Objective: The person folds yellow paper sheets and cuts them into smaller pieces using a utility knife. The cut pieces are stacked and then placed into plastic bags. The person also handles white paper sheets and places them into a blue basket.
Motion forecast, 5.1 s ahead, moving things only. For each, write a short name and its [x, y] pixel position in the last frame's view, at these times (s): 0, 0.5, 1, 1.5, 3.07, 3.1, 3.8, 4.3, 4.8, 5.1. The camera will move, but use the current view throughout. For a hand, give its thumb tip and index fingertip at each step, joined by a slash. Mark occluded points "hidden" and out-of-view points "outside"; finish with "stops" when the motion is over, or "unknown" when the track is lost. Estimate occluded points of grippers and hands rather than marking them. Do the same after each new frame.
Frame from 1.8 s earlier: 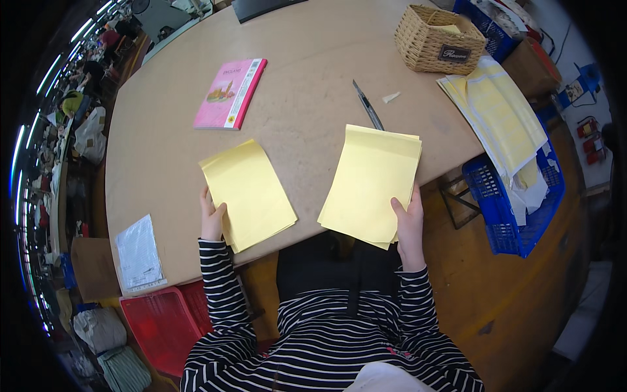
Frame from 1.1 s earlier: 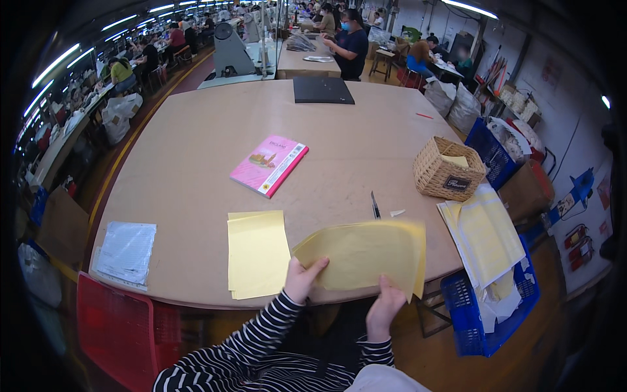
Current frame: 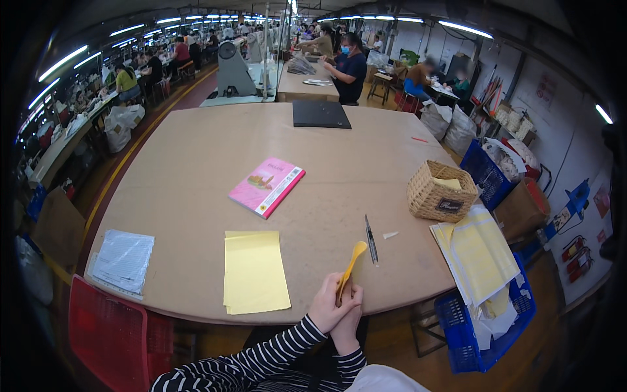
stack of yellow paper sheets: [351, 267] [353, 286] [352, 291] [347, 268] [339, 263] [340, 262] [332, 266] stops
utility knife: [371, 240] [371, 240] [371, 240] [371, 240] [376, 270] [382, 272] [348, 276] [352, 252] [347, 277] [341, 303]
left hand: [347, 289]/[345, 275] [336, 286]/[337, 272] [338, 291]/[342, 278] [330, 265]/[333, 257] [321, 265]/[325, 258] [321, 265]/[325, 258] [321, 262]/[316, 261] stops
right hand: [335, 296]/[348, 279] [349, 296]/[357, 287] [346, 295]/[354, 289] [361, 272]/[361, 262] [371, 281]/[368, 267] [379, 283]/[373, 271] [355, 285]/[355, 278] [361, 260]/[357, 251] [358, 288]/[353, 278] [354, 311]/[348, 303]

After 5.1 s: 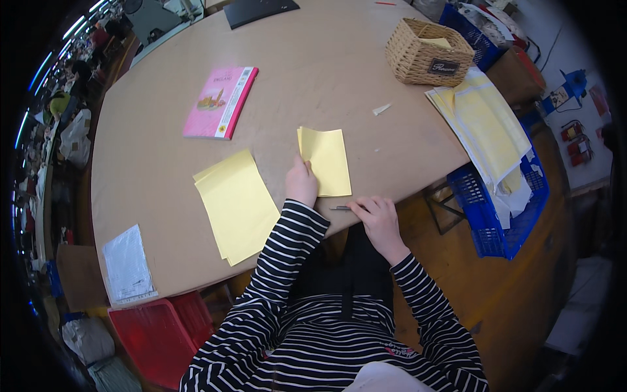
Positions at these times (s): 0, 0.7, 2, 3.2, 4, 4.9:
stack of yellow paper sheets: [326, 162] [325, 159] [332, 166] [330, 163] [334, 153] [335, 172]
utility knife: [346, 208] [368, 208] [372, 210] [378, 150] stops
left hand: [308, 162]/[303, 160] [301, 155]/[304, 147] [351, 158]/[343, 139] [349, 160]/[337, 148] [302, 157]/[310, 158] [320, 178]/[318, 162]
right hand: [365, 213]/[354, 205] [375, 217]/[374, 205] [383, 227]/[376, 207] [363, 179]/[366, 168] [417, 176]/[416, 164] [360, 186]/[352, 173]

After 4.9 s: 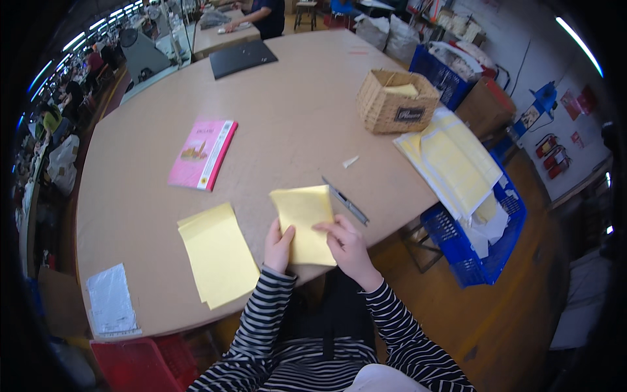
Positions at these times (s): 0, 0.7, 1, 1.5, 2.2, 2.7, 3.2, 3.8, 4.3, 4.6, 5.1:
stack of yellow paper sheets: [306, 223] [400, 89] [393, 91] [399, 89] hidden hidden hidden hidden hidden hidden hidden
stack of yellow paper sheets: [218, 254] [209, 251] [210, 250] [271, 261] [311, 223] [291, 223] [304, 232] [304, 233] [289, 215] stops
utility knife: [346, 202] [346, 202] [346, 202] [346, 202] [346, 202] [346, 202] [346, 202] [346, 202] [339, 193] [360, 200] [361, 207]
left hand: [294, 228]/[292, 214] [202, 259]/[169, 248] [199, 261]/[176, 252] [250, 244]/[248, 235] [264, 232]/[258, 216] [288, 245]/[286, 229] [286, 236]/[284, 218] [290, 238]/[291, 223] [271, 223]/[268, 209] [274, 224]/[273, 211] [276, 224]/[274, 209]
right hand: [331, 235]/[322, 223] [407, 85]/[407, 84] [409, 80]/[410, 82] [298, 237]/[294, 220] [347, 230]/[348, 214] [299, 252]/[302, 241] [321, 243]/[324, 226] [319, 242]/[318, 228] [345, 203]/[352, 199] [363, 199]/[357, 202] [362, 210]/[359, 212]

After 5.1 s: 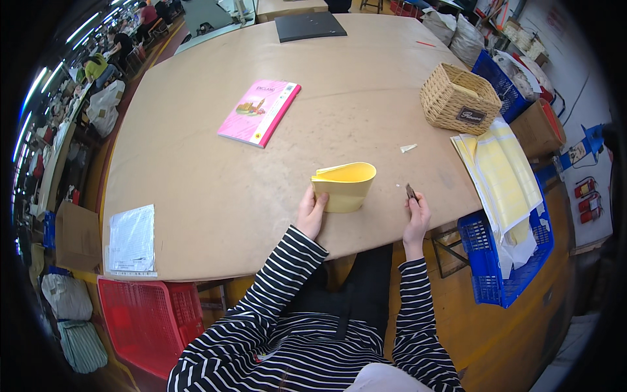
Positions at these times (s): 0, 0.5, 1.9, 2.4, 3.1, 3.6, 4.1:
stack of yellow paper sheets: [344, 186] [351, 184] [352, 194] [350, 185] [349, 207] [342, 187] [347, 193]
utility knife: [411, 195] [381, 217] [408, 226] [355, 228] [375, 222] [383, 194] [359, 193]
left hand: [325, 192]/[325, 177] [336, 202]/[333, 183] [305, 185]/[309, 177] [334, 205]/[340, 197] [329, 205]/[334, 197] [327, 180]/[327, 179] [329, 192]/[326, 186]
right hand: [411, 198]/[408, 199] [356, 215]/[380, 185] [400, 216]/[401, 212] [345, 215]/[349, 211] [357, 218]/[363, 209] [382, 204]/[385, 195] [369, 200]/[366, 193]

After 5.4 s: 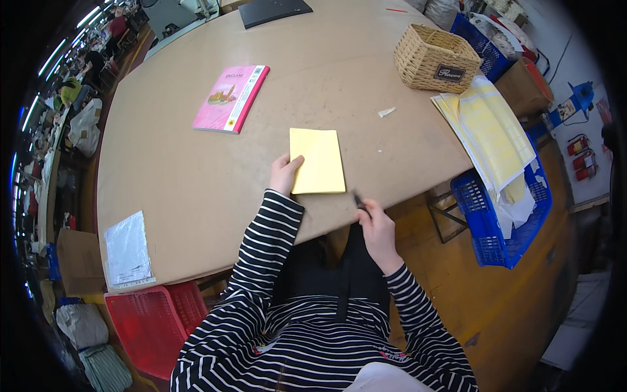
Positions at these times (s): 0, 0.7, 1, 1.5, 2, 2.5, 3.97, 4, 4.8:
stack of yellow paper sheets: [317, 161] [311, 161] [315, 166] [315, 167] [314, 165] [312, 164] [329, 159] [329, 160] [445, 49]
utility knife: [360, 203] [353, 204] [360, 215] [355, 209] [348, 165] [376, 135] stops
left hand: [302, 157]/[305, 156] [294, 158]/[298, 157] [301, 163]/[300, 159] [332, 157]/[325, 137] unknown
right hand: [361, 211]/[361, 205] [364, 218]/[363, 214] [361, 224]/[363, 207] [368, 226]/[361, 210] [360, 179]/[352, 163] [344, 180]/[346, 165] [349, 178]/[351, 166] [351, 178]/[355, 164] [454, 60]/[450, 57]

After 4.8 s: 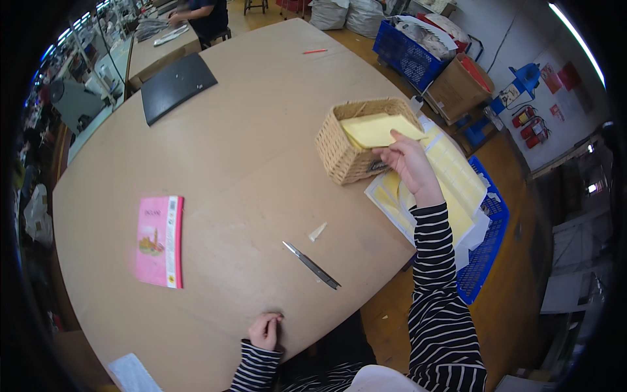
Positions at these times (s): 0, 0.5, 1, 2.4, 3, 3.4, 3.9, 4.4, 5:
large yellow sheets with white borders: [446, 181] [446, 181] [446, 181] [433, 182] [515, 158] [422, 210] [388, 228] [360, 242] [360, 244]
pile of white and yellow scrap paper: [474, 230] [474, 230] [474, 230] [474, 230] [474, 230] [474, 230] [474, 230] [456, 224] [479, 210]
left hand: [273, 318]/[277, 317] [244, 320]/[248, 317] [211, 297]/[211, 297] [348, 204]/[326, 200] [414, 181]/[412, 187] [405, 225]/[395, 225] [367, 242]/[360, 242] [339, 248]/[330, 254] [340, 255]/[327, 260]
right hand: [392, 145]/[386, 132] [386, 153]/[383, 141] [395, 329]/[390, 323] [450, 205]/[441, 206] [513, 195]/[507, 195] [415, 261]/[404, 259] [436, 278]/[435, 277] [409, 249]/[407, 243] [465, 245]/[463, 238]

